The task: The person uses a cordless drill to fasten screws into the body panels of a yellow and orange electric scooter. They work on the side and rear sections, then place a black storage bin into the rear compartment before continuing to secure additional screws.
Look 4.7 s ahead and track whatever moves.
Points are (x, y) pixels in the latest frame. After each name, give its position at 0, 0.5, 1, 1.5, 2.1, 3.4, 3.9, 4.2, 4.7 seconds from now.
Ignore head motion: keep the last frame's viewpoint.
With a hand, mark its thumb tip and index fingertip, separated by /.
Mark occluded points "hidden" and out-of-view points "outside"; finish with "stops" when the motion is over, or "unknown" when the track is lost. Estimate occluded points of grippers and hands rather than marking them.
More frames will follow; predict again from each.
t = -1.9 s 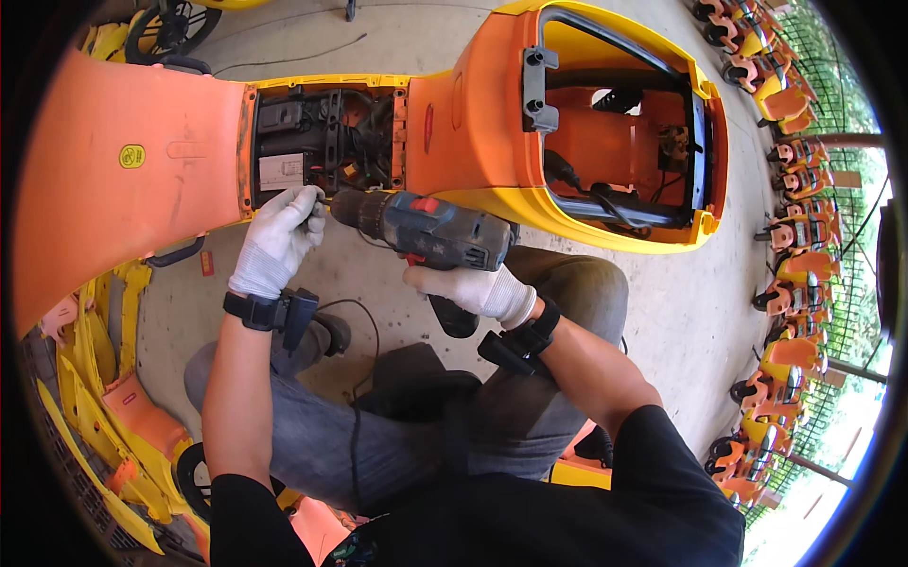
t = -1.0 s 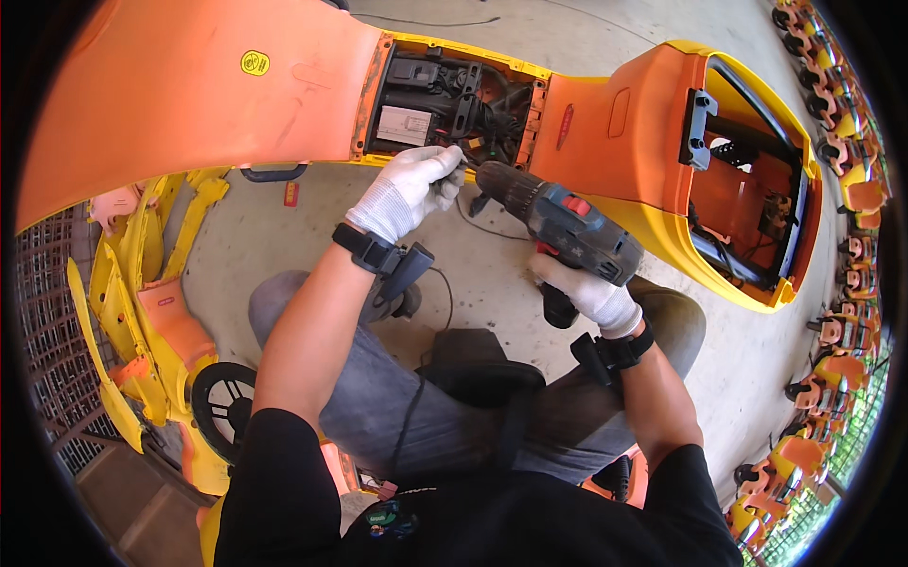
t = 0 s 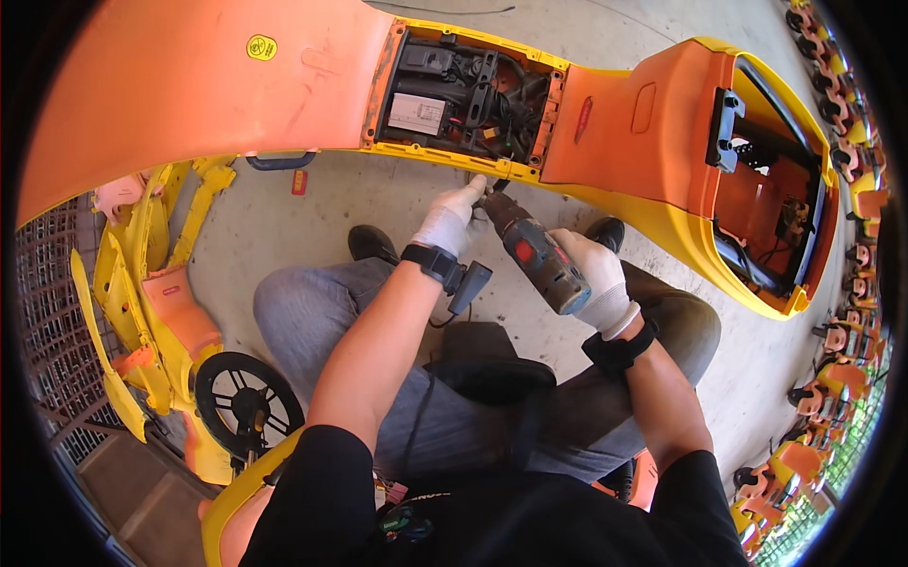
cordless drill: (536, 257) (544, 220) (537, 198) (535, 176) (522, 138) (522, 145) (486, 164) (464, 193) (557, 204)
left hand: (481, 173)/(486, 185) (510, 171)/(513, 178) (516, 172)/(518, 178) (519, 169)/(523, 176) (453, 131)/(467, 119) (405, 96)/(414, 87) (399, 80)/(415, 87) (390, 75)/(400, 87) (410, 102)/(429, 97)
right hand: (547, 270)/(550, 241) (558, 248)/(562, 227) (550, 239)/(556, 207) (547, 211)/(552, 191) (537, 180)/(543, 174) (551, 180)/(554, 179) (536, 177)/(540, 165) (521, 182)/(523, 176) (558, 222)/(554, 201)

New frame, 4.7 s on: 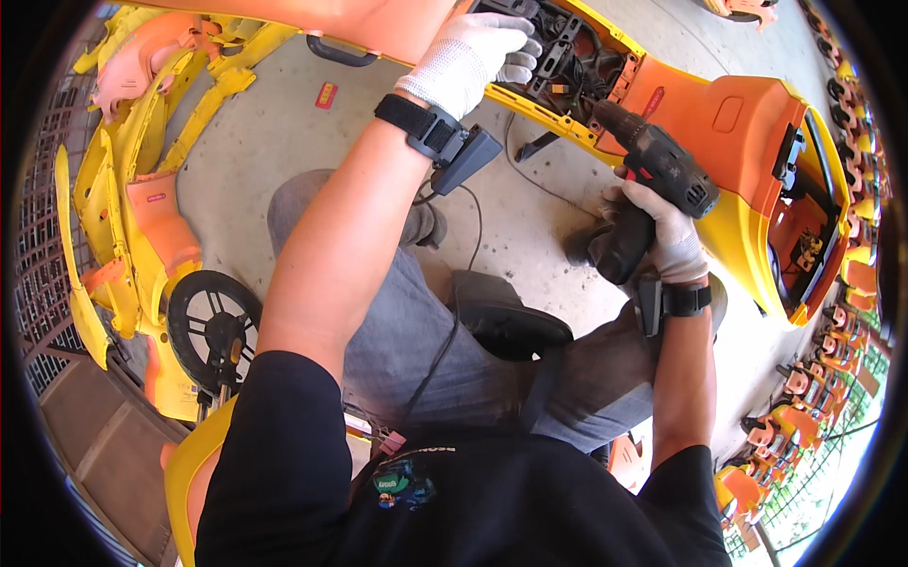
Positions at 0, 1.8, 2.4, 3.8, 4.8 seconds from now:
cordless drill: (661, 164) (569, 49) stops
left hand: (519, 29)/(534, 32) (572, 99)/(582, 104) (626, 160)/(608, 192) (636, 148)/(618, 189) (618, 131)/(606, 170)
right hand: (632, 185)/(624, 166) (618, 157)/(608, 149) (646, 194)/(597, 173) (667, 163)/(631, 109) (661, 142)/(649, 86)

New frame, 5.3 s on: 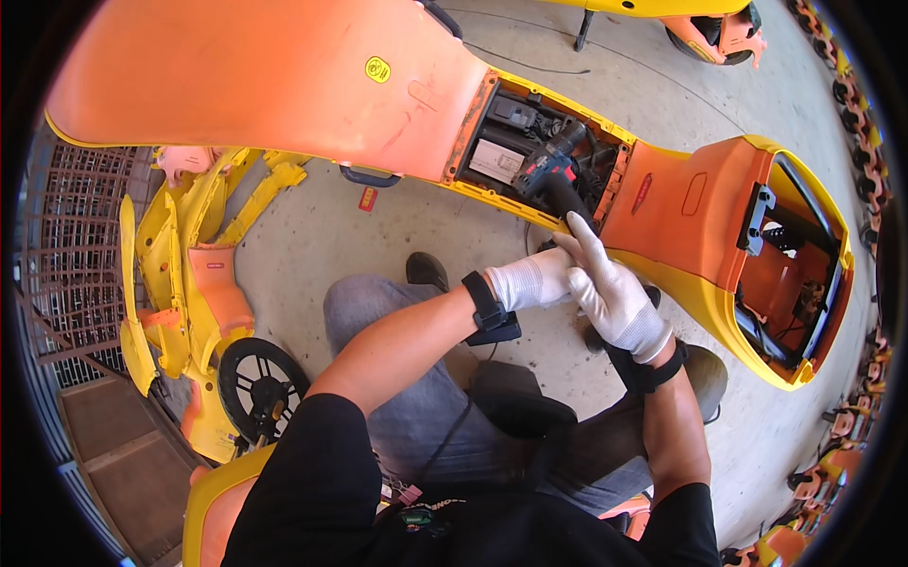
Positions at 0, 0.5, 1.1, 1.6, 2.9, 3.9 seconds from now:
left hand: (596, 281)/(600, 278) (607, 240)/(606, 277) (605, 267)/(601, 282) (575, 206)/(590, 206) (626, 313)/(627, 203) (631, 316)/(624, 209)
right hand: (575, 277)/(584, 213) (605, 257)/(623, 190) (571, 277)/(594, 204) (596, 237)/(589, 240) (557, 291)/(556, 255) (598, 233)/(574, 233)

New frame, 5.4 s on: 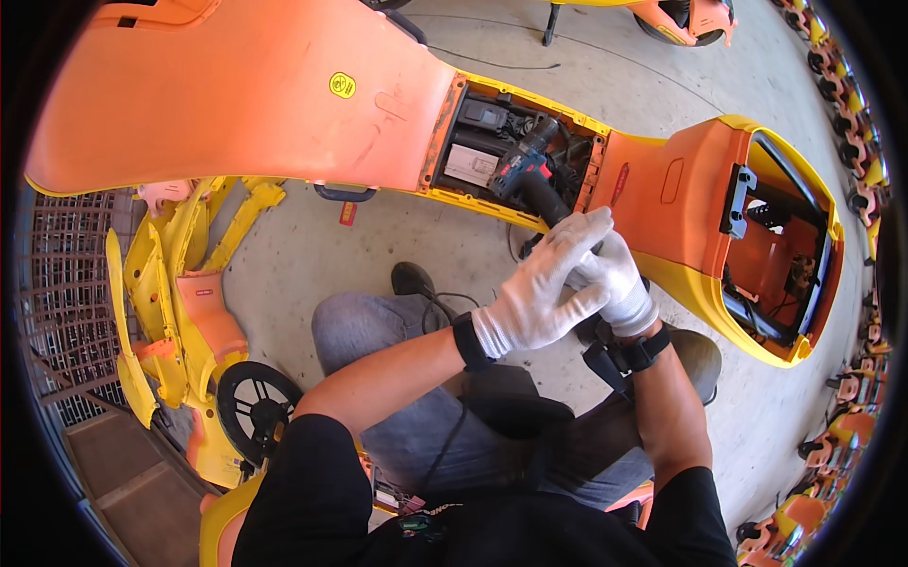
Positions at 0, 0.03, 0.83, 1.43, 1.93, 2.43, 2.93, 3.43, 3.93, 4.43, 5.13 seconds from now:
left hand: (608, 295)/(606, 216) (608, 291)/(604, 212) (598, 266)/(603, 222) (613, 297)/(619, 230) (607, 295)/(623, 254) (565, 264)/(558, 197) (567, 317)/(584, 241) (587, 297)/(582, 211) (578, 279)/(570, 206) (571, 275)/(561, 217) (544, 224)/(565, 245)
right hand: (565, 249)/(555, 236) (567, 243)/(557, 234) (569, 241)/(565, 247) (604, 237)/(571, 250) (573, 256)/(570, 262) (586, 246)/(585, 250) (520, 341)/(537, 321) (551, 277)/(534, 303) (557, 262)/(558, 282) (549, 301)/(547, 271) (575, 269)/(570, 261)

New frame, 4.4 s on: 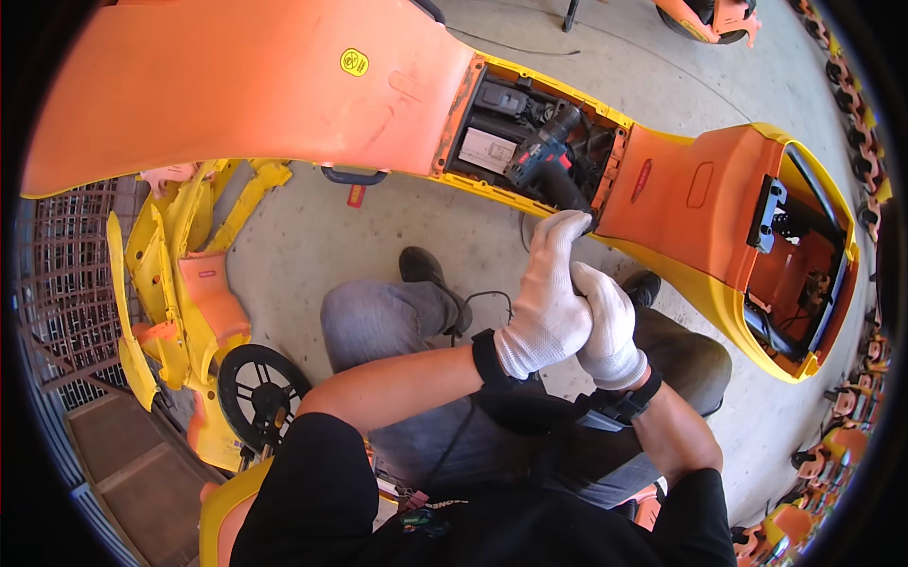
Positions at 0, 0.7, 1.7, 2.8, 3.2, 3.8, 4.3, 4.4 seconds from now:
cordless drill: (542, 150) (542, 150) (542, 150) (611, 121) (614, 241) (593, 243) stops
left hand: (591, 275)/(586, 214) (564, 218)/(584, 241) (552, 203)/(564, 204) (494, 196)/(503, 194) (486, 204)/(495, 203) (479, 193)/(487, 202) stops
right hand: (566, 300)/(567, 269) (593, 267)/(589, 258) (599, 197)/(603, 181) (602, 205)/(587, 164) (583, 284)/(587, 254) (568, 286)/(572, 262) (573, 293)/(576, 258) (575, 292)/(577, 262)

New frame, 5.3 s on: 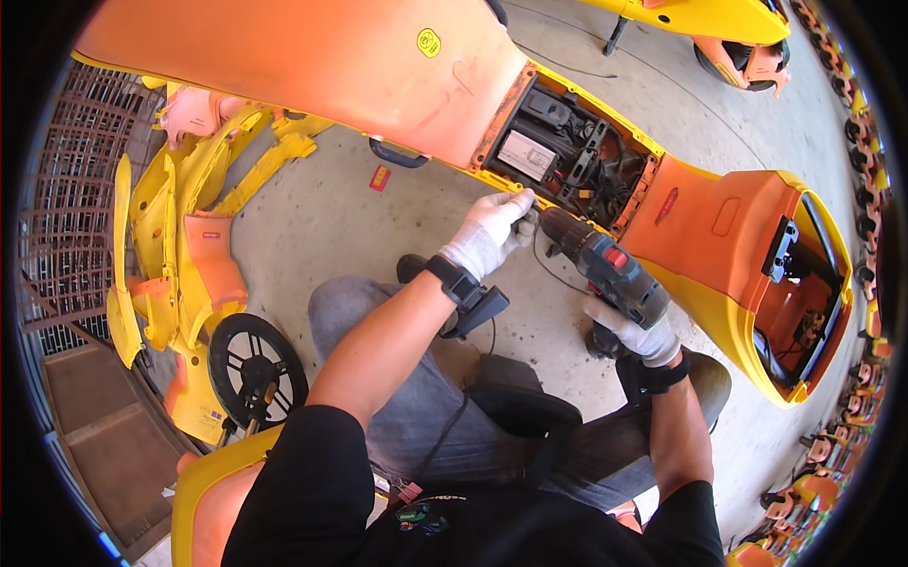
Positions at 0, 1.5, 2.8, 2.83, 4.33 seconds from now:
cordless drill: (610, 269) (529, 189) (494, 134) (495, 135) (457, 211)
left hand: (527, 192)/(532, 204) (482, 175)/(486, 176) (467, 167)/(482, 175) (465, 167)/(480, 175) (480, 215)/(477, 209)
right hand: (590, 309)/(596, 275) (526, 215)/(534, 203) (507, 171)/(505, 168) (505, 170)/(503, 165) (497, 183)/(490, 179)

